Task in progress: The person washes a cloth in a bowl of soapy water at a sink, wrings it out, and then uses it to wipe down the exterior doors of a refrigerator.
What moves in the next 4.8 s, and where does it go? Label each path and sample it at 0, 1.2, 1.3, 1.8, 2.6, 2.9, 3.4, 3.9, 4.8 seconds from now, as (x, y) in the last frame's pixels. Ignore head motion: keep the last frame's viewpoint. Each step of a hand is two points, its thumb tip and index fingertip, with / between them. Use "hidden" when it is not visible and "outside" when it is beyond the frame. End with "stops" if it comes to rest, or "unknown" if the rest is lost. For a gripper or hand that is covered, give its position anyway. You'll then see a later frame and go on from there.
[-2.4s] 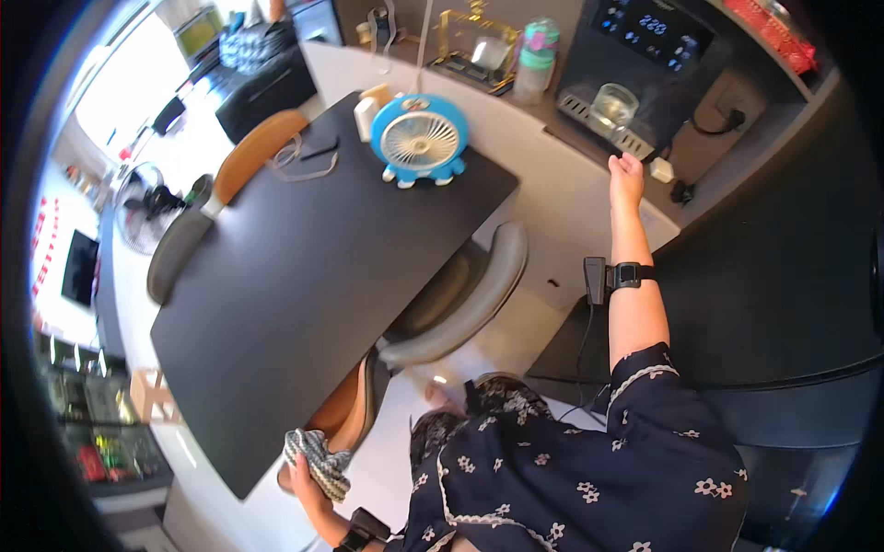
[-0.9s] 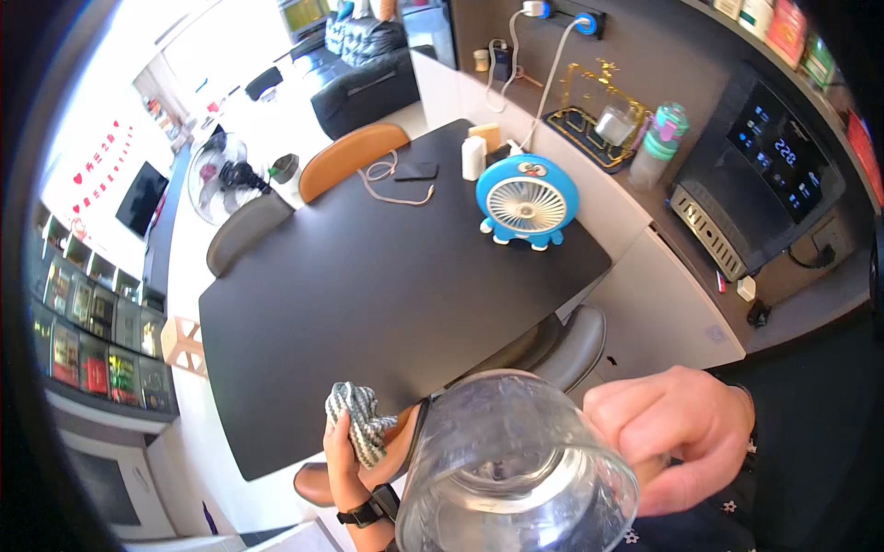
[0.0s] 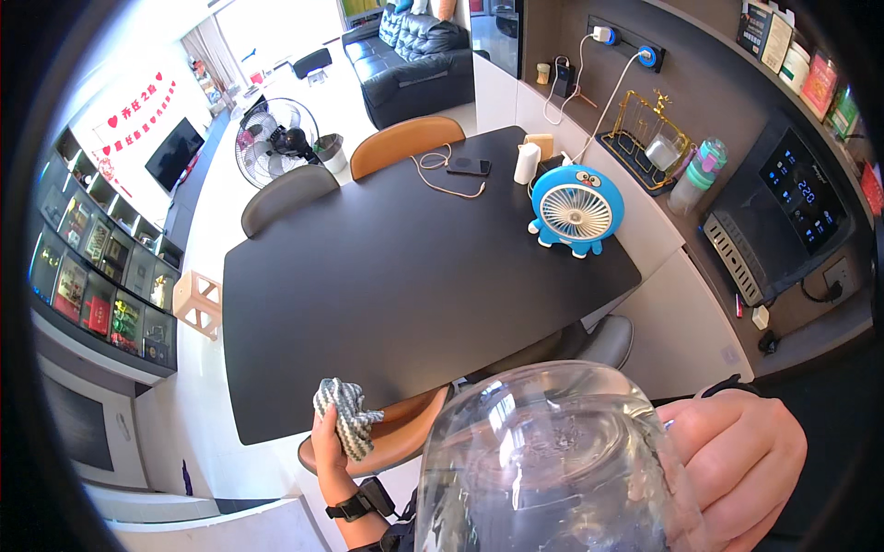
clear glass mug: (550, 476) (511, 453) (514, 453) (531, 460) (570, 449) (615, 429) (638, 366) (705, 250) (743, 259)
gray and white striped cloth: (347, 417) hidden hidden hidden (340, 414) (340, 407) (350, 400) (370, 379) (387, 424)
right hand: outside/(679, 550) (640, 551)/(646, 548) (635, 545)/(658, 534) outside outside unknown

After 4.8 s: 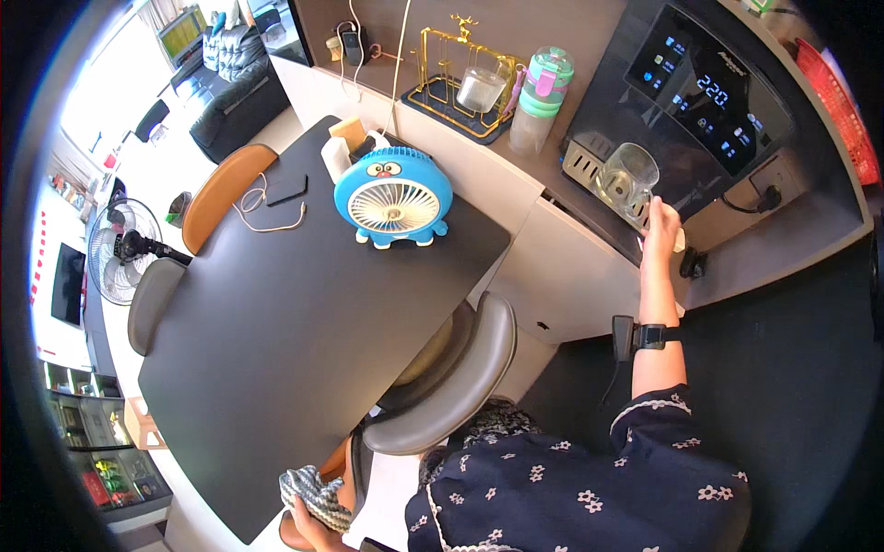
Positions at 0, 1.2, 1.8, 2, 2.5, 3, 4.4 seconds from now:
clear glass mug: (627, 177) (621, 158) hidden hidden hidden hidden hidden
gray and white striped cloth: (315, 497) outside outside outside outside outside (129, 405)
left hand: (294, 497)/(298, 483) outside/(304, 538) outside outside outside outside (123, 398)/(127, 399)
right hand: (651, 197)/(645, 205) (584, 228)/(602, 216) (337, 503)/(327, 504) (321, 539)/(317, 539) (261, 486)/(259, 480) (229, 510)/(231, 508) (187, 367)/(190, 367)

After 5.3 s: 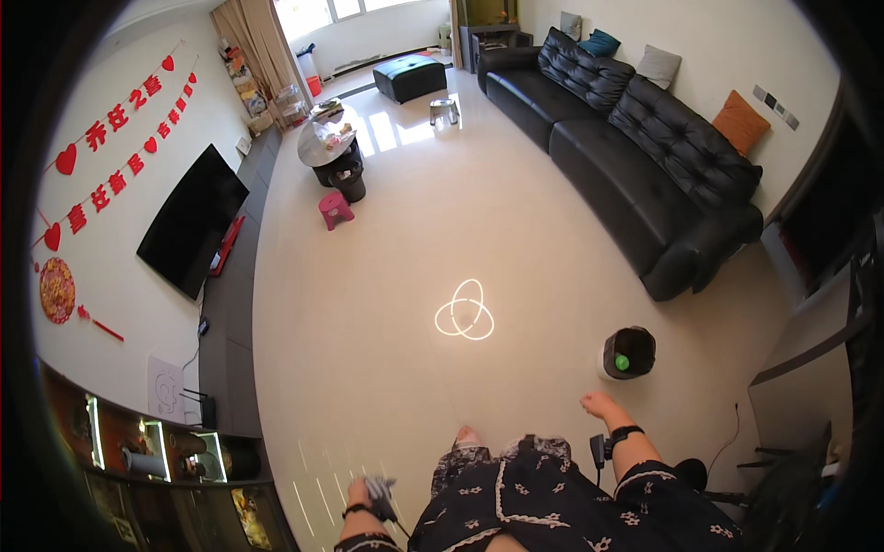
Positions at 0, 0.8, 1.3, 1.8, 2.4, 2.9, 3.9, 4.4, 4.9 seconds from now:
gray and white striped cloth: (377, 490) (367, 338) (379, 168) (366, 165) (414, 88) (406, 90) (423, 44) (425, 30) (457, 28)
left hand: (361, 471)/(371, 471) (339, 331)/(346, 338) (369, 159)/(372, 167) (359, 160)/(366, 160) (408, 83)/(409, 88) (400, 88)/(407, 89) (422, 41)/(422, 44) (425, 27)/(424, 29) (457, 26)/(458, 28)
right hand: (584, 395)/(585, 397) (496, 193)/(499, 199) (539, 227)/(541, 231) (488, 122)/(491, 127) (509, 140)/(513, 142) (492, 74)/(494, 77) (491, 57)/(492, 59) (482, 57)/(483, 59) (496, 64)/(495, 65)

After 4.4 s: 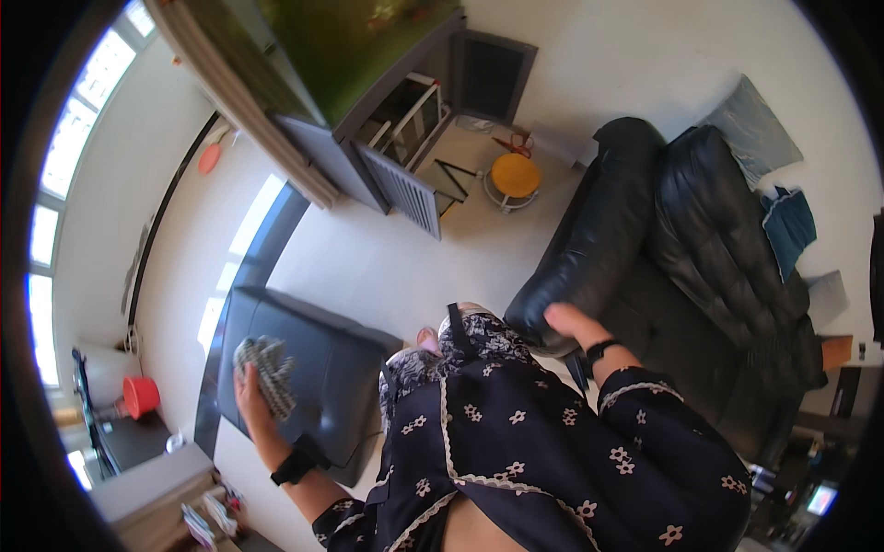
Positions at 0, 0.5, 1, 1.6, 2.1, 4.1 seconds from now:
gray and white striped cloth: (267, 374) (354, 223) (382, 155) (360, 129) (382, 151) (442, 299)
left hand: (246, 363)/(248, 353) (341, 204)/(344, 200) (364, 138)/(363, 142) (340, 121)/(339, 127) (360, 154)/(358, 168) (443, 301)/(428, 299)
right hand: (546, 314)/(549, 317) (612, 346)/(610, 351) (589, 97)/(589, 100) (513, 87)/(516, 91) (403, 81)/(402, 85) (441, 194)/(439, 196)

